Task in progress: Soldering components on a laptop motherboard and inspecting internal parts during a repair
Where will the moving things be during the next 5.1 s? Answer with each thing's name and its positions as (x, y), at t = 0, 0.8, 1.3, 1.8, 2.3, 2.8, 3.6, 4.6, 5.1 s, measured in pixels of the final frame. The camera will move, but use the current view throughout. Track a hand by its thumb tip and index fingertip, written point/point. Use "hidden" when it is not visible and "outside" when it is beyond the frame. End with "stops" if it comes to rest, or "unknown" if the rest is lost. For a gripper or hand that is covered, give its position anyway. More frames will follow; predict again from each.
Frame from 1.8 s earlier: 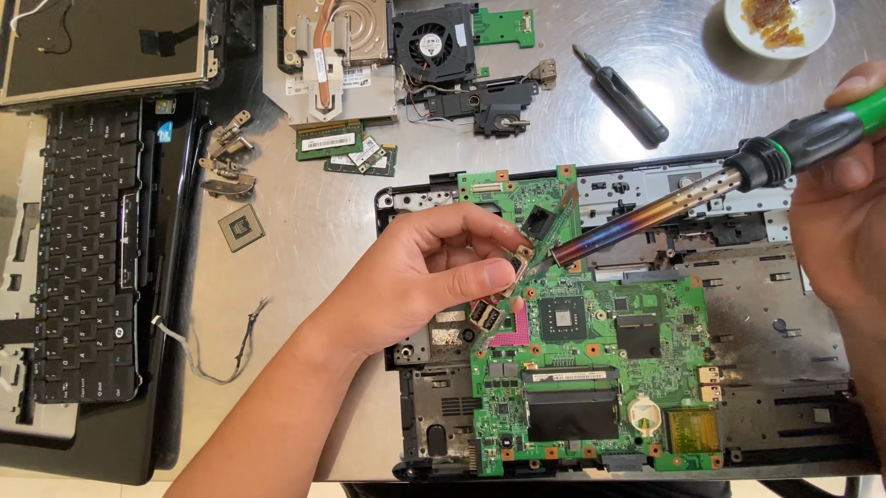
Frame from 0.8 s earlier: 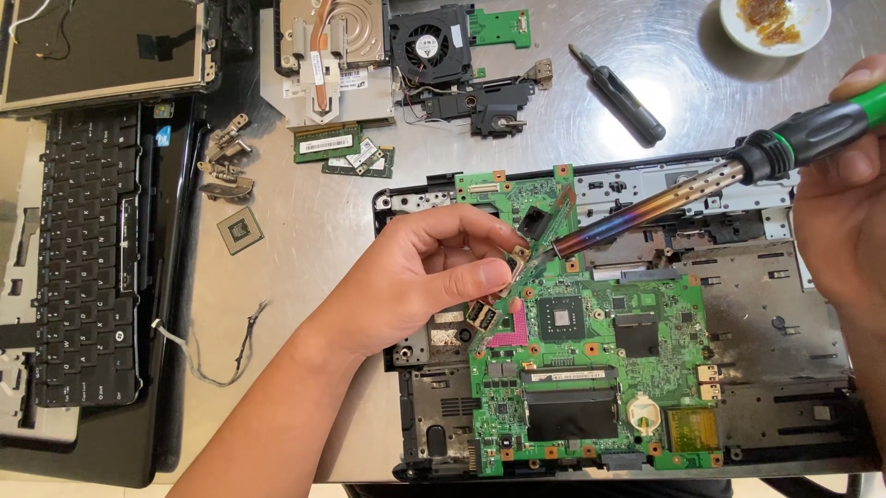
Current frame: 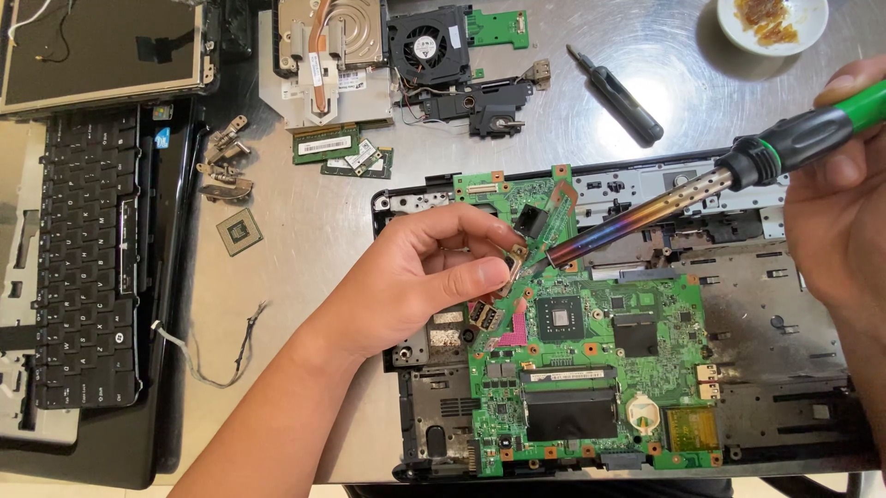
right hand: outside/(854, 91) outside/(853, 89) outside/(854, 88) outside/(848, 94) outside/(861, 89) outside/(861, 90) outside/(874, 82) outside/(878, 84) outside/(863, 90)

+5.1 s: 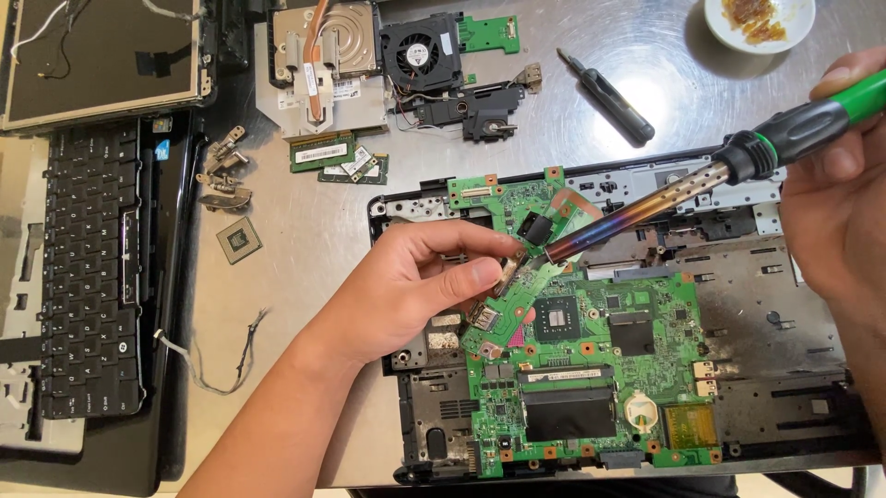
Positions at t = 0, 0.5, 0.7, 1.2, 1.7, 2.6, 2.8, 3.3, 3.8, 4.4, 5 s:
green and black soldering iron: (728, 169) (747, 157) (753, 157) (766, 157) (744, 166) stops
small green port circuit board: (530, 274) (526, 259) (513, 239) (472, 243) (476, 248) (484, 258) (483, 258) (484, 258) (489, 259) (485, 259) (480, 261)
left hand: (496, 271)/(518, 251) (493, 266)/(497, 249) (493, 262)/(509, 192) (490, 276)/(439, 226) (503, 276)/(450, 244) (503, 282)/(455, 253) (504, 283)/(453, 253) (504, 283)/(462, 252) (493, 279)/(468, 254) (510, 284)/(461, 251) (511, 288)/(453, 247)
right hand: outside/(845, 86) outside/(884, 75) unknown

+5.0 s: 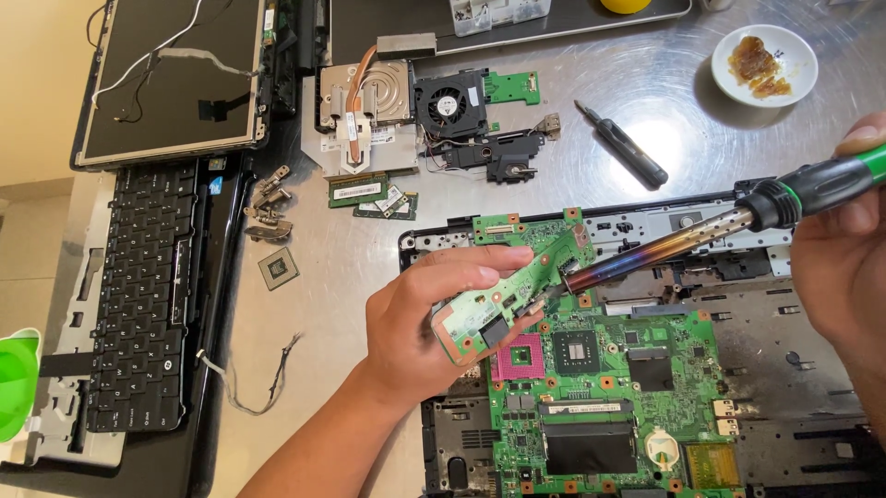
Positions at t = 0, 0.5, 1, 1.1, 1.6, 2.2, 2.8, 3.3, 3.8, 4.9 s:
left hand: (537, 320)/(487, 282) (537, 321)/(485, 284) (538, 320)/(486, 282) (537, 320)/(486, 282) (540, 324)/(489, 280) (542, 326)/(492, 263) (541, 327)/(491, 264) (542, 326)/(491, 265) (540, 327)/(490, 278) (539, 326)/(488, 282)
right hand: outside/(862, 147) outside/(870, 144) outside/(863, 146) (882, 156)/(864, 149) outside/(878, 144) outside/(871, 141) outside/(872, 141) outside/(867, 147) outside/(855, 148) outside/(867, 144)

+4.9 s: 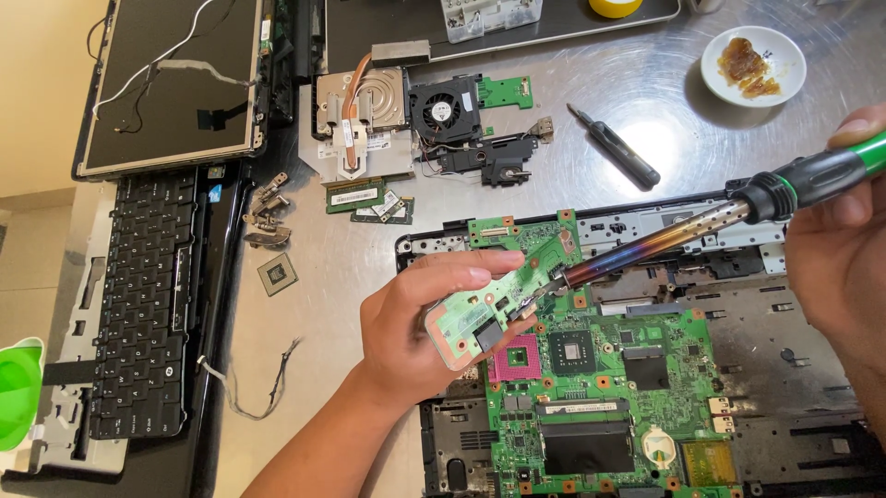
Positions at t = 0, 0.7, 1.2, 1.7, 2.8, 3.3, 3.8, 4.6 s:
green and black soldering iron: (748, 208) (747, 208) (739, 214) stops
right hand: outside/(851, 141) outside/(857, 138) outside/(847, 154) outside/(850, 157) outside/(859, 139) outside/(860, 138) outside/(870, 144) outside/(859, 143)

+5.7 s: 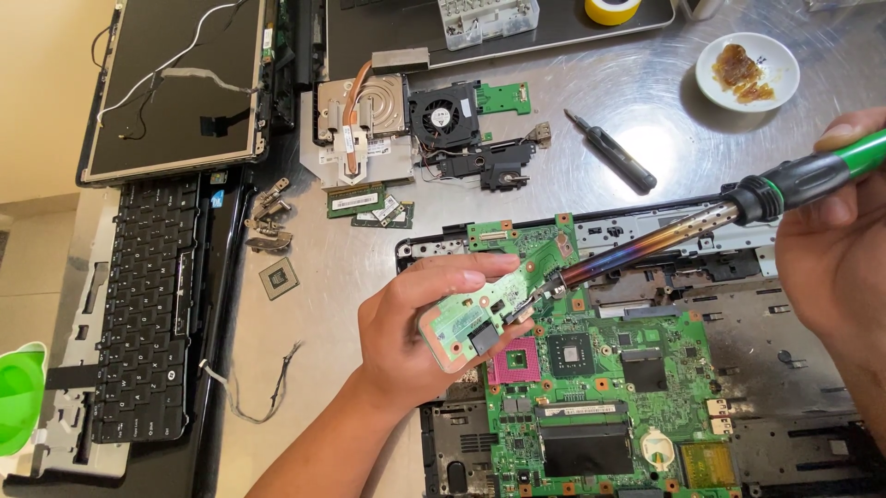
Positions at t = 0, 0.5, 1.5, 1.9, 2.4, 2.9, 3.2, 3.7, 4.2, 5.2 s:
green and black soldering iron: (737, 210) (741, 210) (723, 215) (727, 214) (737, 211) outside outside outside outside outside
small green port circuit board: (497, 300) (498, 300) (499, 296) (498, 295) (497, 295) (476, 249) (444, 224) (456, 232) (470, 231) (559, 374)
left hand: (529, 331)/(472, 285) (528, 331)/(473, 285) (532, 327)/(479, 280) (531, 328)/(476, 280) (530, 329)/(473, 281) (488, 285)/(412, 217) (441, 253)/(372, 182) (441, 248)/(400, 156) (434, 245)/(439, 214) (534, 351)/(550, 337)
right hand: outside/(851, 149) outside/(859, 150) (885, 125)/(875, 138) outside/(881, 127) outside/(871, 143) outside outside outside outside (653, 401)/(632, 282)

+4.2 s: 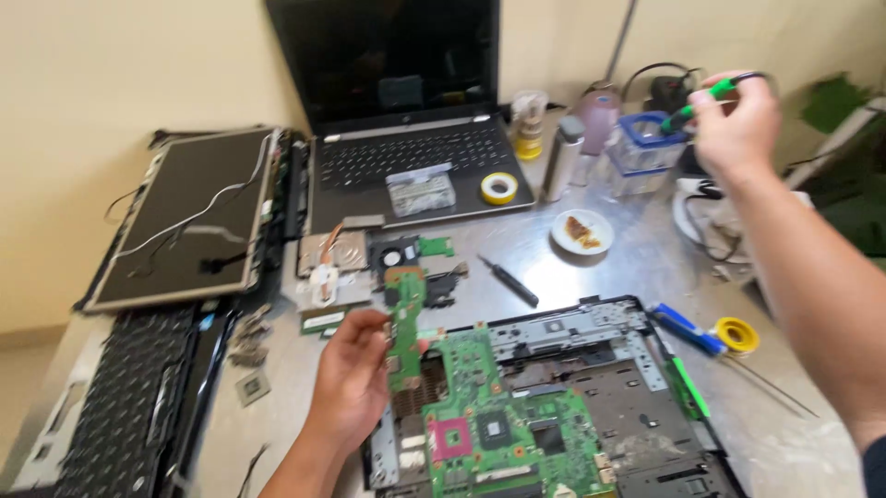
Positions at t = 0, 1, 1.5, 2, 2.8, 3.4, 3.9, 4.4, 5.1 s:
green and black soldering iron: (667, 126) (650, 170) hidden hidden hidden hidden hidden hidden hidden
small green port circuit board: (406, 329) (467, 422) outside outside outside outside outside outside outside
left hand: (381, 339)/(385, 319) (449, 406)/(459, 396) outside outside outside outside outside outside outside
right hand: (699, 93)/(709, 83) (526, 432)/(498, 348) outside/(604, 495) outside outside outside outside outside outside

